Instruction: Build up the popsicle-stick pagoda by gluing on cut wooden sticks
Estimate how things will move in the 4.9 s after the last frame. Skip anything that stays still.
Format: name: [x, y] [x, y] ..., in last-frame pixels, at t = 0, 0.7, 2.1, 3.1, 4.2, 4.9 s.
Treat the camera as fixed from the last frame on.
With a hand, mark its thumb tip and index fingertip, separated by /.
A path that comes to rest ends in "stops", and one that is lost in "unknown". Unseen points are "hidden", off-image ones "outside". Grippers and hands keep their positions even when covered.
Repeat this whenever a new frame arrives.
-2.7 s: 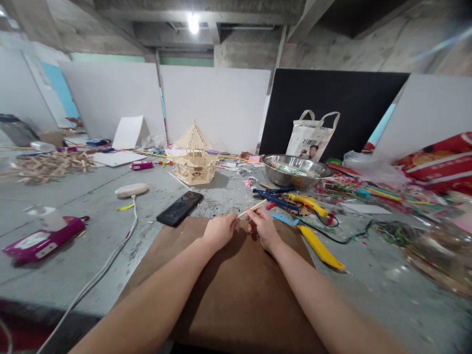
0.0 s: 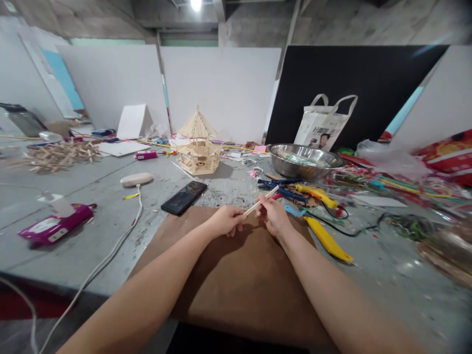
thin wooden stick: [258, 203] [248, 212] [250, 206] [251, 199] [214, 174] [215, 173]
thin wooden stick: [260, 204] [250, 213] [252, 207] [254, 203] [219, 208] [219, 208]
left hand: [248, 217]/[249, 222] [248, 223]/[247, 229] [251, 219]/[251, 224] [229, 208]/[231, 213] [206, 174]/[206, 176] [228, 179]/[213, 174]
right hand: [260, 193]/[257, 200] [253, 201]/[253, 203] [248, 203]/[250, 209] [258, 197]/[259, 200] [226, 178]/[224, 175] [222, 174]/[222, 177]

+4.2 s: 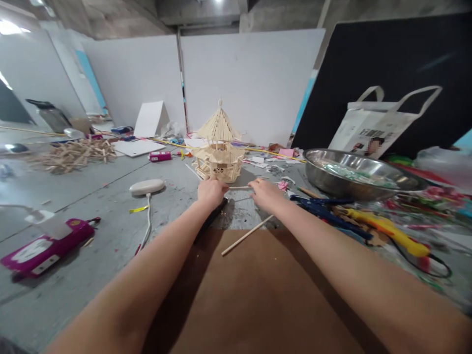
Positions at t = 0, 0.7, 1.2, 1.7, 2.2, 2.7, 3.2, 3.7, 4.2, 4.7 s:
thin wooden stick: [237, 188] [237, 184] [233, 183] [232, 183] [228, 183] [227, 184] [227, 184] [226, 183] [226, 183] [255, 185]
left hand: [227, 188]/[226, 189] [254, 195]/[234, 186] [244, 191]/[229, 184] [242, 192]/[228, 186] [241, 192]/[228, 186] [248, 198]/[232, 192] [247, 198]/[232, 192] [247, 199]/[232, 193] [245, 197]/[233, 195] [252, 184]/[250, 185]
right hand: [252, 195]/[249, 190] [245, 186]/[244, 188] [242, 183]/[241, 186] [239, 182]/[240, 185] [237, 182]/[236, 182] [236, 182]/[236, 183] [236, 182]/[236, 182] [236, 182]/[236, 182] [236, 183]/[237, 183] [258, 185]/[259, 184]

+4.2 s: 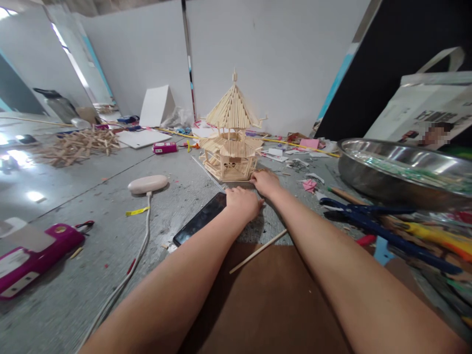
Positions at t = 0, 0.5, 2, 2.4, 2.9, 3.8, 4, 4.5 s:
thin wooden stick: [238, 181] [277, 186] [352, 269] [347, 263] [351, 263] [355, 263] [350, 261] [320, 237]
blue ratchet cutter: [379, 225] [379, 225] [379, 225] [379, 225] [379, 225] [379, 225] [369, 218] [387, 229]
yellow glue gun: [442, 239] [442, 239] [442, 239] outside outside outside stops
left hand: [262, 201]/[247, 196] [273, 186]/[270, 186] [315, 284]/[307, 298] [317, 282]/[308, 296] [318, 284]/[309, 298] [315, 282]/[309, 295] [313, 280]/[310, 296] [303, 265]/[300, 280]
right hand: [251, 181]/[251, 181] [282, 188]/[282, 186] outside outside outside [406, 249]/[398, 245] [406, 241]/[395, 233] unknown

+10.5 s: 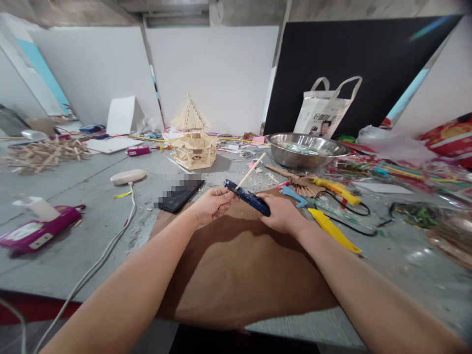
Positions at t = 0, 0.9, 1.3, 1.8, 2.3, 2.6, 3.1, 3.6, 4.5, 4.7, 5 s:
blue ratchet cutter: [248, 198] [250, 197] [246, 197] [250, 198] [249, 198] [247, 197] [250, 199] [247, 196] [248, 197] [251, 195] [260, 196]
right hand: [262, 215]/[253, 199] [264, 215]/[254, 197] [260, 214]/[253, 198] [264, 214]/[256, 195] [263, 215]/[254, 198] [261, 214]/[255, 197] [263, 215]/[254, 198] [261, 213]/[256, 195] [262, 212]/[256, 194] [263, 210]/[260, 186] [260, 208]/[269, 188]

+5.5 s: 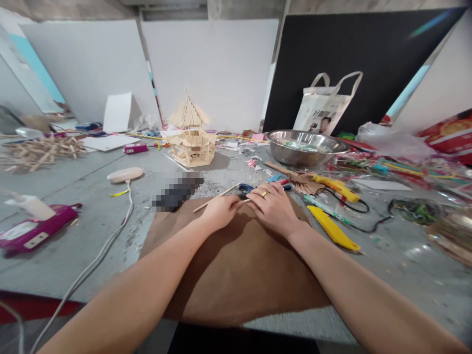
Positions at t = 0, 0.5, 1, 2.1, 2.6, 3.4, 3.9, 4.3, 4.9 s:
thin wooden stick: [244, 202] [244, 202] [244, 202] [228, 202] [229, 201] [226, 184] [226, 182] [229, 182] [237, 192]
blue ratchet cutter: [252, 188] [252, 188] [252, 188] [258, 194] [265, 181] [272, 178] [280, 176] [281, 178] [287, 173]
left hand: [242, 203]/[239, 210] [243, 205]/[237, 212] [244, 206]/[237, 215] [235, 191]/[235, 195] [238, 193]/[233, 194] [232, 185]/[228, 190] [231, 182]/[229, 190] [236, 184]/[233, 192] [243, 193]/[242, 197]
right hand: [250, 203]/[247, 199] [250, 205]/[255, 209] [252, 207]/[254, 211] [262, 205]/[265, 199] [272, 189]/[274, 185] unknown

